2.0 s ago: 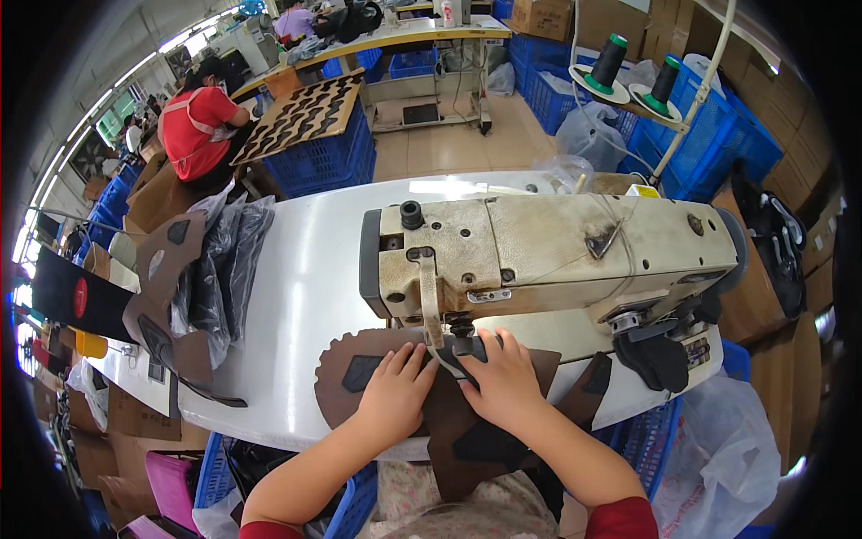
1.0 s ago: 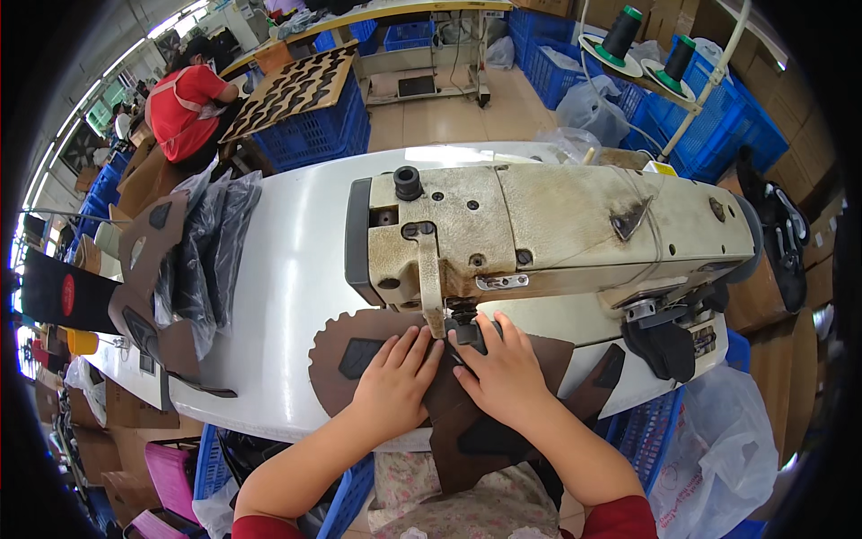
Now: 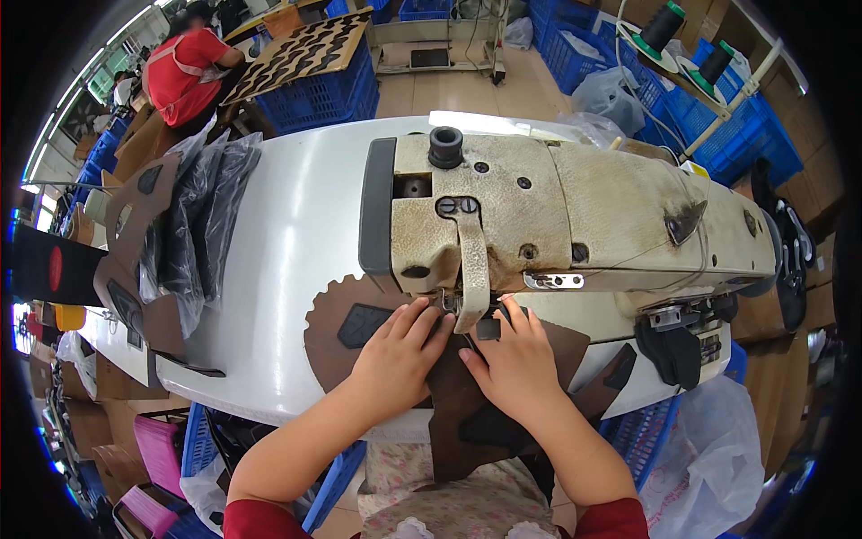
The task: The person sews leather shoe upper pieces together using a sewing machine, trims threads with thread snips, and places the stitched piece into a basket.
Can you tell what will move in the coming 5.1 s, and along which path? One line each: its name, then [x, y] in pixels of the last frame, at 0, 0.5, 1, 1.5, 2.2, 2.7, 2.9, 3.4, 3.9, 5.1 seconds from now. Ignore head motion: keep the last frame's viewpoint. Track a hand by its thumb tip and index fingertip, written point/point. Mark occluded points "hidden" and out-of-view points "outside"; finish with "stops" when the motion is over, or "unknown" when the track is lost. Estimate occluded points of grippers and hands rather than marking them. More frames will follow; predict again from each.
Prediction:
brown leather shoe upper with black patches: [451, 367] [457, 365] [456, 365] [456, 365] [451, 367] [454, 368] [452, 367] [453, 365] [447, 366] [426, 350]
left hand: [421, 373]/[448, 319] [421, 373]/[453, 317] [423, 373]/[448, 318] [421, 371]/[449, 317] [417, 371]/[441, 324] [416, 372]/[443, 327] [416, 370]/[444, 322] [419, 370]/[439, 330] [417, 366]/[439, 330] [395, 351]/[427, 316]
right hand: [467, 355]/[477, 321] [526, 385]/[488, 331] [500, 378]/[485, 336] [493, 372]/[482, 337] [490, 371]/[476, 332] [489, 371]/[474, 333] [488, 369]/[472, 332] [485, 371]/[470, 333] [484, 371]/[471, 335] [514, 356]/[476, 315]

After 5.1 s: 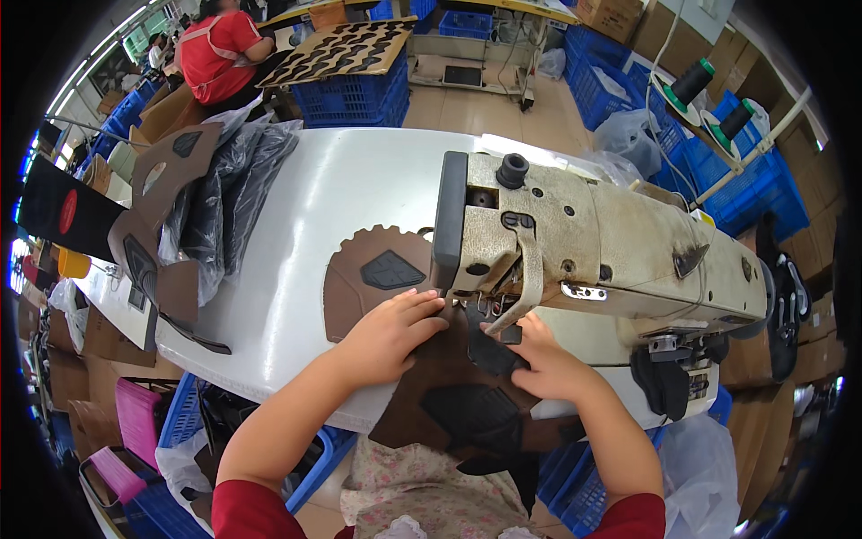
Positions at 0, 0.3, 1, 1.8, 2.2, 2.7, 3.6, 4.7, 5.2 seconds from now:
brown leather shoe upper with black patches: [438, 353] [439, 351] [433, 352] [428, 336] [431, 333] [435, 333] [440, 333] [439, 328] [431, 316]
left hand: [408, 350]/[445, 321] [411, 351]/[446, 323] [410, 359]/[448, 341] [407, 321]/[445, 317] [410, 319]/[442, 312] [426, 315]/[447, 297] [408, 304]/[433, 292] [424, 340]/[414, 310] [419, 283]/[426, 282]
right hand: [518, 370]/[489, 326] [526, 358]/[516, 326] [497, 374]/[480, 353] [480, 354]/[464, 334] [484, 349]/[472, 335] [480, 346]/[472, 335] [493, 322]/[498, 326] [491, 320]/[498, 319] [468, 327]/[471, 319]

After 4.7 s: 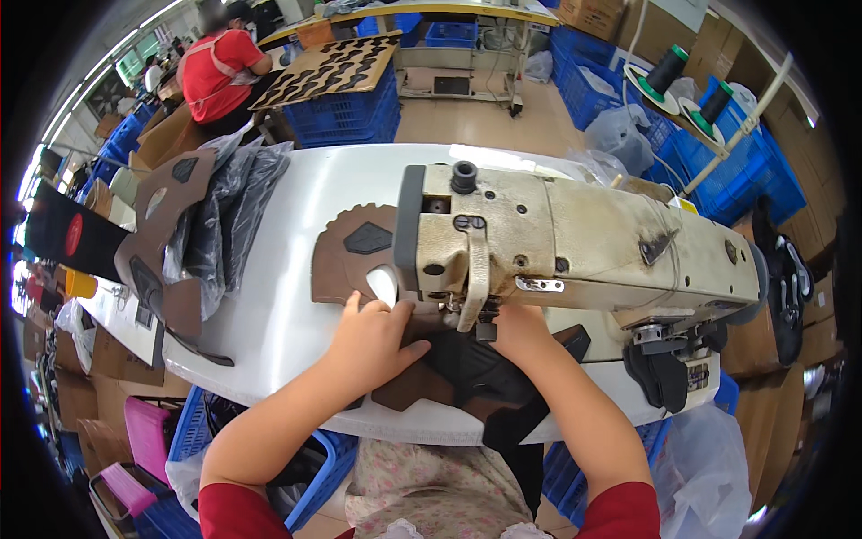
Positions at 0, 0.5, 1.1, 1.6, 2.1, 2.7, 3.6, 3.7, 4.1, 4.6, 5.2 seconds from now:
brown leather shoe upper with black patches: [428, 331] [420, 321] [423, 327] [425, 328] [423, 321] [411, 310] [396, 316] [396, 316] [392, 316] [399, 316] [389, 303]
left hand: [414, 344]/[403, 316] [406, 290]/[413, 288] [418, 311]/[432, 270] [417, 314]/[431, 268] [422, 296]/[433, 249] [466, 372]/[449, 340] [419, 350]/[441, 342] [417, 352]/[438, 345] [417, 354]/[435, 349] [420, 351]/[439, 344] [432, 339]/[449, 331]
right hand: [479, 321]/[487, 320] [457, 329]/[460, 322] [468, 346]/[457, 324] [469, 349]/[457, 327] [472, 338]/[480, 333] [473, 333]/[477, 332] [466, 326]/[464, 316] [471, 329]/[466, 320] [474, 336]/[482, 342] [479, 331]/[474, 331] [494, 317]/[483, 310]

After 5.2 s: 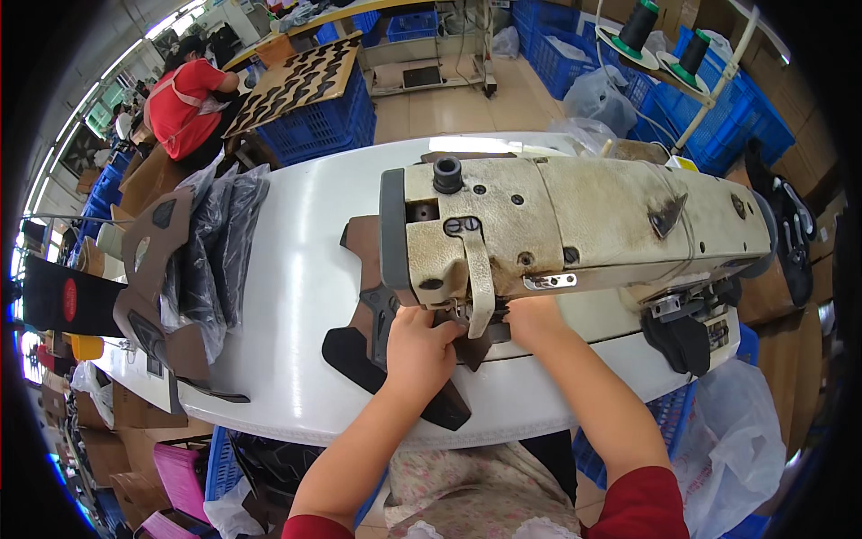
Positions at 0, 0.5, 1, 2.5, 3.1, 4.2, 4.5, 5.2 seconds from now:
brown leather shoe upper with black patches: [393, 313] [390, 287] [406, 301] [418, 314] [418, 316] [414, 306] [414, 300] [416, 297]
left hand: [444, 342]/[460, 331] [446, 349]/[460, 327] [417, 366]/[433, 326] [436, 355]/[441, 338] [436, 355]/[442, 337] [421, 343]/[441, 330] [427, 336]/[448, 327] [421, 334]/[437, 329]
right hand: [503, 309]/[491, 304] [504, 305]/[488, 295] [505, 322]/[505, 321] [486, 335]/[490, 332] [489, 335]/[501, 336] [509, 347]/[500, 332] [508, 346]/[503, 337] [504, 348]/[503, 342]

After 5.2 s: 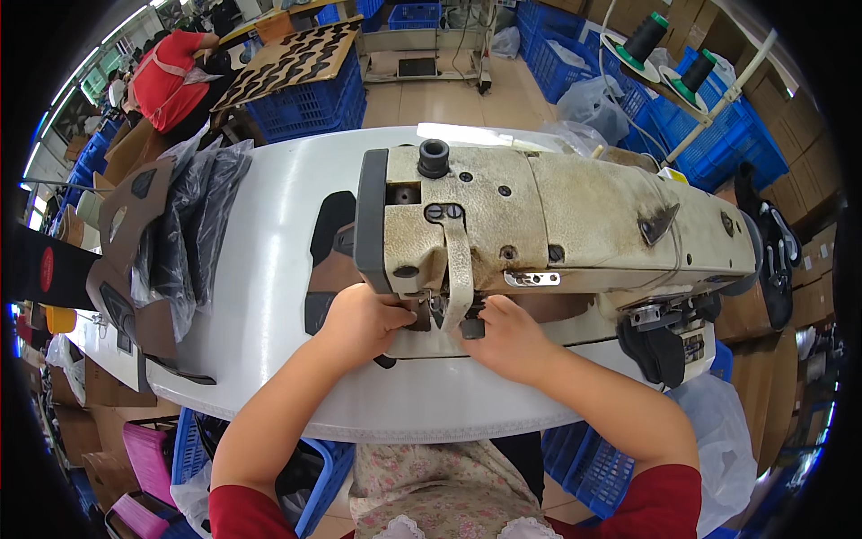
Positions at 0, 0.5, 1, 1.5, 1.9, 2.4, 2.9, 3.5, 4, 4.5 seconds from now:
brown leather shoe upper with black patches: [391, 286] [395, 282] [395, 283] [397, 277] [397, 273] [392, 268] [393, 270] [395, 265] [386, 257] [390, 232]
left hand: [394, 324]/[410, 320] [398, 319]/[410, 312] [408, 306]/[412, 293] [405, 303]/[411, 286] [407, 289]/[410, 269] [406, 279]/[414, 257] unknown
right hand: [478, 345]/[477, 338] [469, 339]/[448, 322] [465, 333]/[445, 313] [452, 324]/[443, 306] [451, 314]/[444, 303] [445, 310]/[449, 308] [440, 318]/[451, 320] [441, 317]/[451, 318] [763, 272]/[770, 252] [728, 287]/[735, 280]

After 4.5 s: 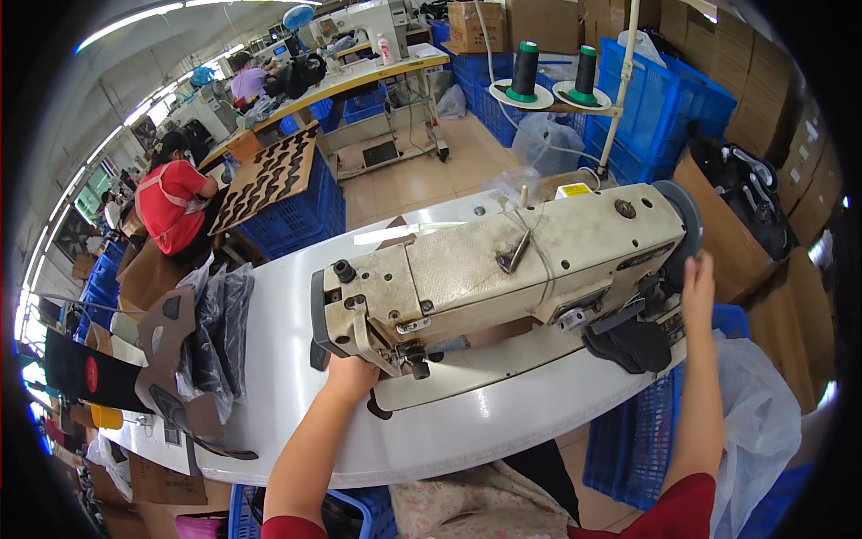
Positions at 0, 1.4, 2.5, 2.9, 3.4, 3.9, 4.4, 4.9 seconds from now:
brown leather shoe upper with black patches: [370, 317] [317, 300] [316, 327] [315, 329] [317, 323] [292, 317] [292, 322] [282, 330]
thread snips: hidden [711, 311] [358, 372] [355, 369] [432, 426] [670, 370] [685, 328] [685, 328]
left hand: [381, 350]/[382, 326] [350, 346]/[354, 331] [335, 388]/[330, 359] [337, 389]/[332, 360] [333, 377]/[332, 371] [309, 347]/[307, 334] [298, 359]/[293, 360] [297, 366]/[297, 363]
right hand: [688, 255]/[694, 244] [708, 318]/[710, 309] [375, 385]/[379, 371] [374, 377]/[379, 374] [445, 438]/[445, 421] [652, 367]/[647, 354] [677, 294]/[675, 282] [654, 277]/[675, 262]

